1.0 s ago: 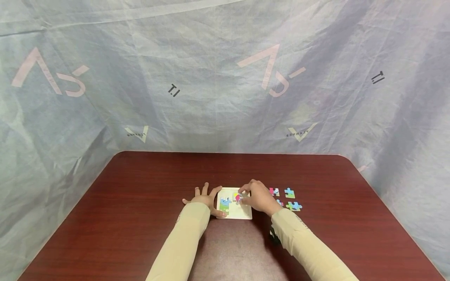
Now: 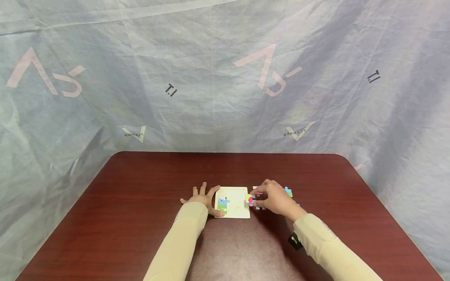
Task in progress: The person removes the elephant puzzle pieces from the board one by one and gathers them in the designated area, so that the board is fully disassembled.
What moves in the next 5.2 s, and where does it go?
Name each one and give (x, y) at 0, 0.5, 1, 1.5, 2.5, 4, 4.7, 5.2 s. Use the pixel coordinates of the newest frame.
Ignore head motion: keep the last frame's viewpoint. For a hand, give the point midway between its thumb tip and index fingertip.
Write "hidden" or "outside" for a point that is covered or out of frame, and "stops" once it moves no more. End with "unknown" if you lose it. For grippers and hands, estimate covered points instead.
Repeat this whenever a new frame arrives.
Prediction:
yellow and pink puzzle piece: (251, 199) (259, 207) (262, 215) stops
right hand: (255, 200) (263, 208) (266, 217) (266, 220) (258, 206) (231, 201) stops

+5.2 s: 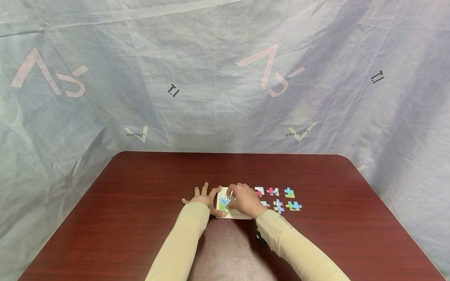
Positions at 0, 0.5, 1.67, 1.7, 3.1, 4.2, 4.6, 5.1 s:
light blue puzzle piece: (226, 201) (225, 201) (230, 199) (231, 199) (237, 201) (255, 202) (263, 205) (273, 212)
right hand: (230, 203) (231, 204) (237, 201) (237, 201) (241, 202) (258, 203) (267, 206) (277, 214)

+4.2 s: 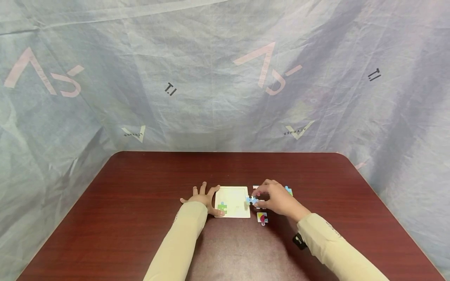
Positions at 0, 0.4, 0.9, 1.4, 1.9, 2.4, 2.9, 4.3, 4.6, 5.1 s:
light blue puzzle piece: (252, 201) (261, 204) (271, 210) (278, 217) stops
right hand: (256, 201) (265, 204) (275, 212) (280, 219) (283, 222) (279, 210) (264, 205) (227, 208) stops

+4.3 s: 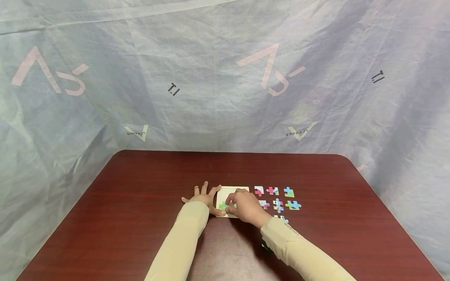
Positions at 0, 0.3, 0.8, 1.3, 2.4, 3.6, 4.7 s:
green corner puzzle piece: (224, 207) (224, 207) (224, 206) (224, 207) (224, 205) (224, 205) (235, 204)
right hand: (229, 208) (229, 209) (230, 209) (231, 210) (231, 210) (231, 208) (238, 207)

